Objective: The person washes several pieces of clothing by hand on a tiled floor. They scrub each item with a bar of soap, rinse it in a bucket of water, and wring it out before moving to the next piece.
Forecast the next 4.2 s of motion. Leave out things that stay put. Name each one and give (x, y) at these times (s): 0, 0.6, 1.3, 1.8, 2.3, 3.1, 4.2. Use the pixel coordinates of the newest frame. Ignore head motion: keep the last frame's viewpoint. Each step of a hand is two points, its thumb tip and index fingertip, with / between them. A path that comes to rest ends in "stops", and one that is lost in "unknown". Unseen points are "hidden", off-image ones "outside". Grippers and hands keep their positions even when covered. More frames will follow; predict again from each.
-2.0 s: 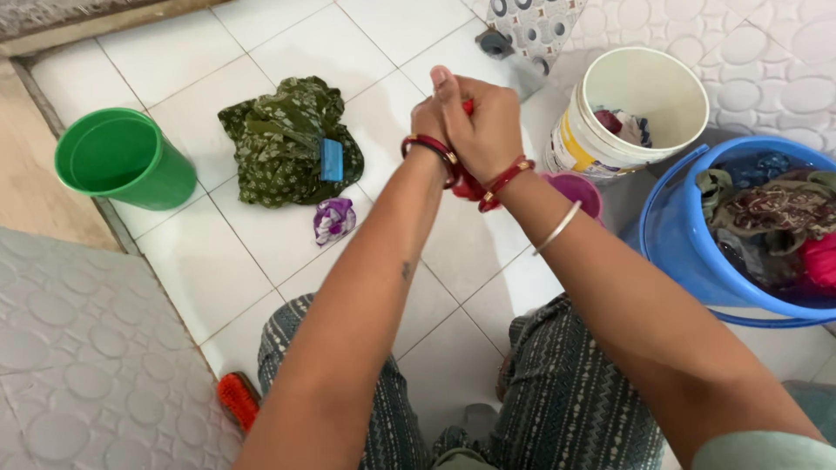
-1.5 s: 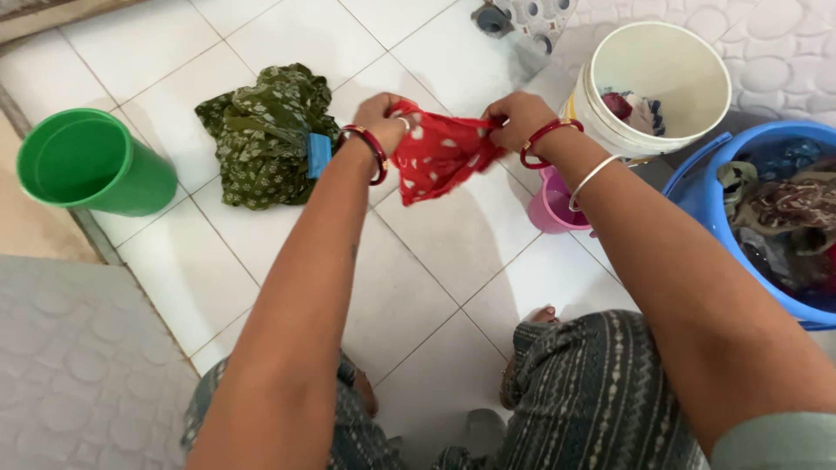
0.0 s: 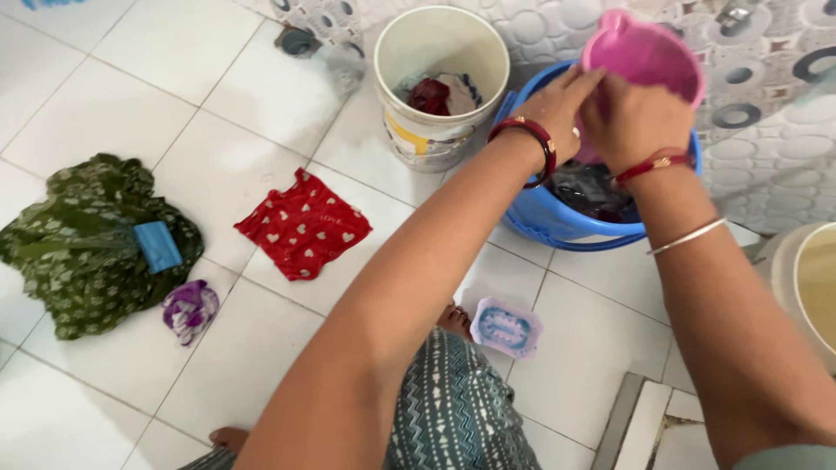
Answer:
pink plastic mug: (640, 72) (586, 135) (591, 131) (538, 86) (368, 242) (422, 195) (422, 195)
left hand: (568, 125)/(606, 65) (538, 165)/(552, 137) (546, 177)/(556, 142) (436, 82)/(444, 58) (340, 222)/(349, 227) (320, 265)/(291, 244) (330, 267)/(295, 249)
right hand: (585, 97)/(601, 94) (552, 166)/(554, 165) (561, 183)/(563, 176) (538, 164)/(550, 146) (405, 262)/(397, 261) (338, 290)/(319, 261) (324, 228)/(357, 194)

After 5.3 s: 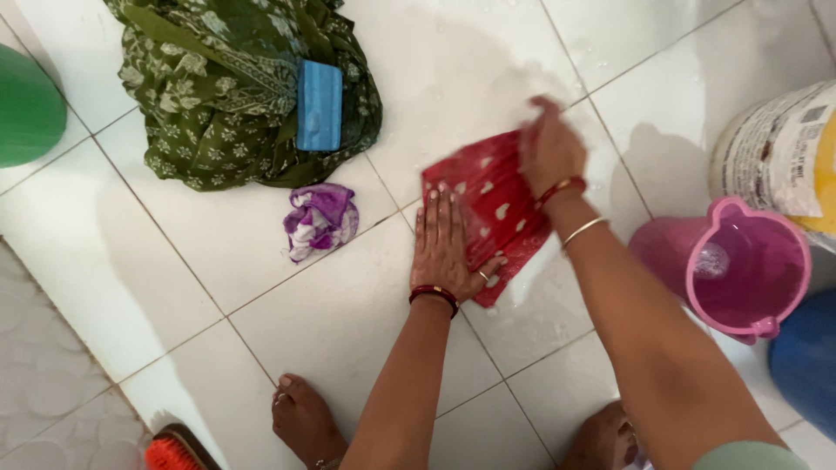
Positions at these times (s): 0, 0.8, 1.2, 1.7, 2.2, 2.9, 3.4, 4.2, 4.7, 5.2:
red heart-print cloth: (494, 202) (491, 203) (484, 195) (487, 184) (494, 176) (486, 181) (503, 149) (492, 110) (487, 142) (514, 85)
left hand: (502, 261)/(452, 197) (505, 261)/(456, 192) (506, 262)/(454, 195) (501, 257)/(451, 191) (502, 257)/(452, 193) (501, 250)/(445, 185) (500, 247)/(445, 184) (478, 171)/(456, 119) (486, 188)/(456, 116) (495, 187)/(464, 120)
right hand: (518, 134)/(527, 118) (512, 146)/(518, 132) (504, 185)/(506, 139) (479, 202)/(483, 151) (462, 189)/(479, 140) (475, 180)/(492, 128) (456, 201)/(446, 156) (495, 98)/(550, 64) (476, 148)/(472, 137) (479, 141)/(482, 88)

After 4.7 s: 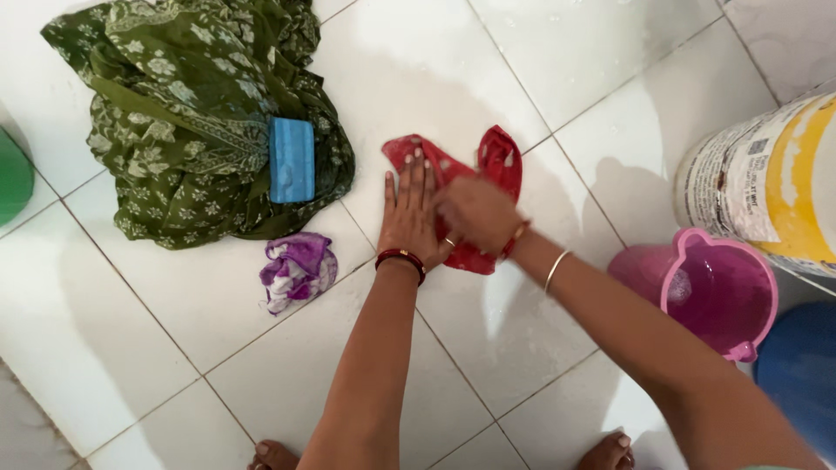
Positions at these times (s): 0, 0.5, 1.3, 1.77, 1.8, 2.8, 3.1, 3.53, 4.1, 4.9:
red heart-print cloth: (457, 189) (478, 135) (478, 168) (496, 132) (495, 130) (454, 147) (472, 142) (603, 158) (628, 341) (604, 182)
left hand: (463, 229)/(427, 161) (471, 228)/(435, 165) (443, 226)/(434, 212) (439, 236)/(438, 187) (438, 236)/(437, 185) (440, 146)/(438, 150) (463, 126)/(456, 131) (548, 64)/(538, 91) (657, 117)/(687, 148) (538, 79)/(560, 113)
right hand: (450, 190)/(446, 179) (452, 183)/(450, 134) (475, 205)/(476, 202) (437, 193)/(436, 154) (445, 187)/(443, 146) (462, 146)/(465, 140) (486, 120)/(485, 159) (696, 78)/(610, 142) unknown

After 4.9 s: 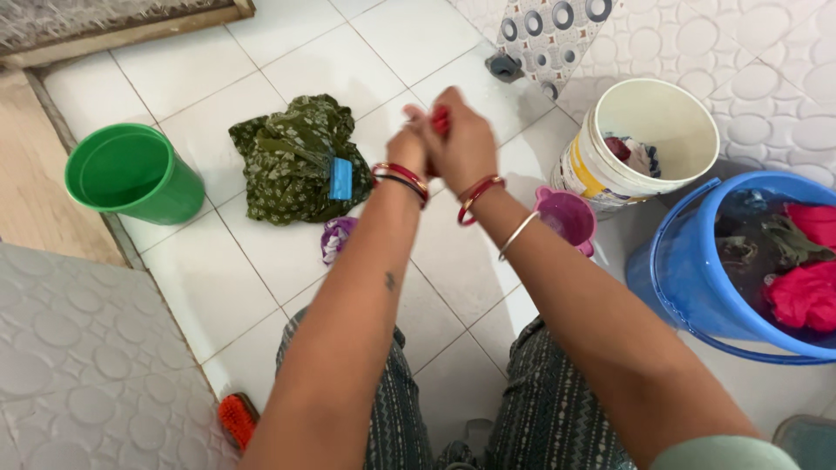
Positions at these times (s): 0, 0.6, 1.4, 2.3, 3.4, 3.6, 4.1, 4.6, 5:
red heart-print cloth: (439, 128) (469, 150) (463, 155) (463, 121) (463, 116) (468, 131) (457, 123) (475, 151) (473, 141)
left hand: (424, 112)/(441, 129) (441, 117)/(453, 138) (450, 100)/(470, 122) (442, 112)/(450, 103) (468, 101)/(469, 115) (465, 95)/(463, 115) (446, 94)/(453, 116) (452, 126)/(451, 123) (451, 117)/(432, 115)
right hand: (415, 113)/(443, 121) (460, 83)/(464, 113) (462, 92)/(461, 113) (498, 68)/(426, 105) (460, 102)/(457, 117) (469, 96)/(459, 118) (461, 103)/(464, 114) (484, 122)/(493, 118) (499, 109)/(508, 107)

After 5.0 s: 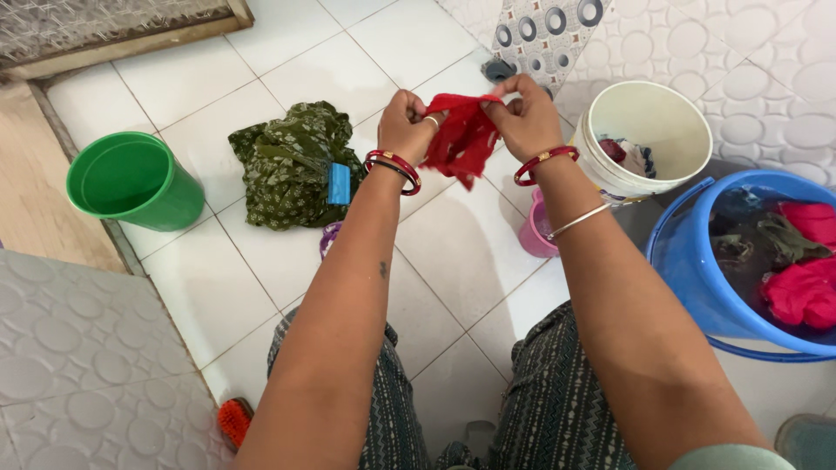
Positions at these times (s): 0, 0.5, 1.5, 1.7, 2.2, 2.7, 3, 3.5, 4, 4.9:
red heart-print cloth: (461, 136) (471, 143) (770, 237) (770, 237) hidden hidden hidden hidden hidden hidden
purple floral cloth: (330, 238) (330, 238) (330, 238) (330, 238) (330, 238) (329, 222) (335, 224) (343, 226) (375, 218) (395, 135)
left hand: (442, 116)/(423, 114) (445, 129)/(429, 137) (733, 160)/(728, 155) (641, 159)/(640, 155) (438, 178)/(434, 176) (352, 238)/(318, 237) (363, 250)/(358, 244) (380, 249)/(377, 241) (383, 242)/(375, 237) (375, 147)/(371, 149)
right hand: (488, 107)/(497, 104) (513, 119)/(494, 116) (746, 172)/(748, 165) (645, 169)/(648, 158) (448, 184)/(447, 178) (355, 247)/(348, 229) (363, 253)/(358, 237) (388, 254)/(380, 235) (391, 241)/(384, 223) (441, 130)/(434, 122)

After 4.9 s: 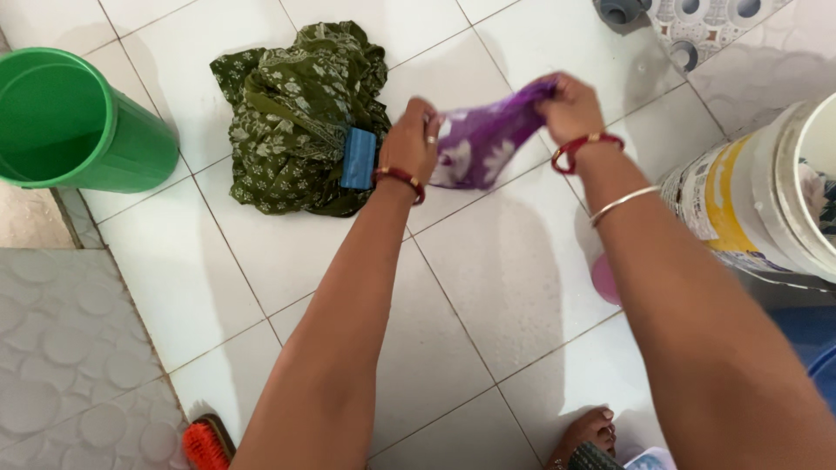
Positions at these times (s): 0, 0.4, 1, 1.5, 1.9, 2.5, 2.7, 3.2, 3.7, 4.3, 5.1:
purple floral cloth: (481, 141) (494, 149) (481, 203) (484, 200) (493, 192) (476, 202) (486, 187) (487, 186) (480, 188) (490, 197) (467, 209)
blue soap bar: (359, 158) (359, 158) (359, 158) (365, 158) (389, 160) (491, 189) (462, 214) (484, 186) (513, 156) (495, 178) (355, 205)
left hand: (436, 119)/(429, 120) (487, 185)/(486, 186) (476, 260)/(465, 235) (455, 256)/(435, 212) (459, 261)/(441, 224) (469, 277)/(434, 215) (471, 276)/(435, 215) (472, 276)/(436, 215) (472, 272)/(438, 216) (465, 276)/(463, 266) (471, 294)/(471, 289)
right hand: (536, 105)/(528, 91) (571, 148)/(553, 150) (514, 213)/(511, 210) (357, 180)/(388, 135) (389, 149)/(395, 142) (479, 209)/(506, 182) (463, 224)/(483, 194) (476, 203)/(501, 175) (500, 172)/(531, 150) (481, 190)/(506, 172) (475, 184)/(487, 171)

